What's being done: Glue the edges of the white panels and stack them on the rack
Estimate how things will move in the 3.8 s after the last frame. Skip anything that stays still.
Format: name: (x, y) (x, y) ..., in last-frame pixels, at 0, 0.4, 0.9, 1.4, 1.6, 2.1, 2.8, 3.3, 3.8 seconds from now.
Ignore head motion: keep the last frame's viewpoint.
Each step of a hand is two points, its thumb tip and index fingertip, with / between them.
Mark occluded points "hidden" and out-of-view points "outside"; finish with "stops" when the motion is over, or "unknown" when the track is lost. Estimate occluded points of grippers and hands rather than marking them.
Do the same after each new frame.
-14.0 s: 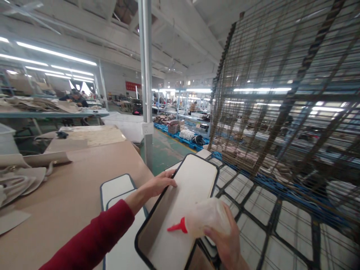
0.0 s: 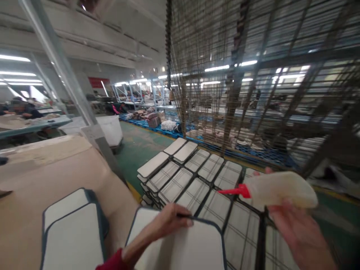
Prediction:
white panel with dark trim: (177, 248) (164, 200) (154, 198) (152, 208) (153, 211) (151, 206) (150, 218) (146, 226) (143, 230)
glue bottle with red nozzle: (276, 191) (264, 172) (223, 165) (217, 166) (216, 168) (226, 148) (228, 165) (218, 169) (216, 169)
left hand: (195, 221)/(192, 220) (188, 189)/(184, 190) (176, 188)/(178, 190) (176, 199)/(179, 199) (177, 201)/(180, 201) (175, 202)/(179, 198) (177, 207)/(179, 205) (174, 212)/(178, 210) (171, 217)/(177, 212)
right hand: (285, 193)/(282, 176) (269, 174)/(270, 153) (229, 166)/(228, 146) (223, 163)/(223, 157) (221, 164)/(223, 157) (225, 154)/(233, 129) (232, 165)/(229, 146) (223, 166)/(220, 152) (222, 169)/(215, 147)

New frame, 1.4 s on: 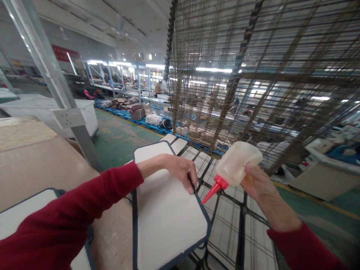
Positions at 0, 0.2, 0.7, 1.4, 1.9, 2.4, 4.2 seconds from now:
white panel with dark trim: (168, 208) (170, 211) (167, 206) (171, 219) (170, 228) (169, 233) (159, 230)
glue bottle with red nozzle: (235, 165) (233, 167) (245, 148) (248, 164) (237, 168) (235, 168) (257, 177)
left hand: (193, 198)/(195, 197) (195, 199)/(197, 199) (194, 200)/(193, 196) (199, 206)/(200, 204) (199, 211)/(200, 208) (200, 216)/(199, 210) (183, 189)/(169, 190)
right hand: (246, 162)/(238, 157) (244, 164)/(238, 157) (247, 154)/(251, 132) (260, 165)/(245, 147) (247, 166)/(236, 152) (247, 169)/(231, 147) (259, 181)/(254, 163)

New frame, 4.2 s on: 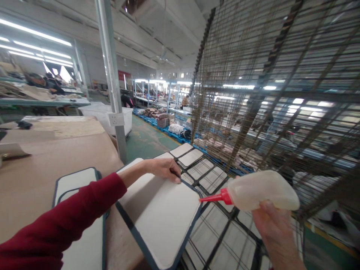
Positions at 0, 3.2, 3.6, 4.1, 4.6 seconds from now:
white panel with dark trim: (157, 212) (124, 195) (126, 197) (130, 203) (133, 204)
glue bottle with red nozzle: (259, 192) hidden (220, 191) (217, 186) (215, 182)
left hand: (183, 185)/(172, 184) (147, 166)/(143, 171) (147, 164)/(142, 170) (145, 166)/(143, 171) (144, 169)/(144, 174)

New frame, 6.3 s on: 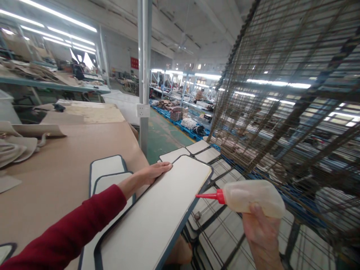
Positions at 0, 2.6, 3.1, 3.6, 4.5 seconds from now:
white panel with dark trim: (159, 214) (174, 195) (174, 192) (173, 188) (174, 175)
glue bottle with red nozzle: (250, 198) hidden (245, 212) (246, 216) (255, 222)
left hand: (177, 166)/(173, 169) (180, 154)/(181, 155) (175, 153)/(179, 155) (171, 151)/(175, 154) (163, 151)/(167, 152)

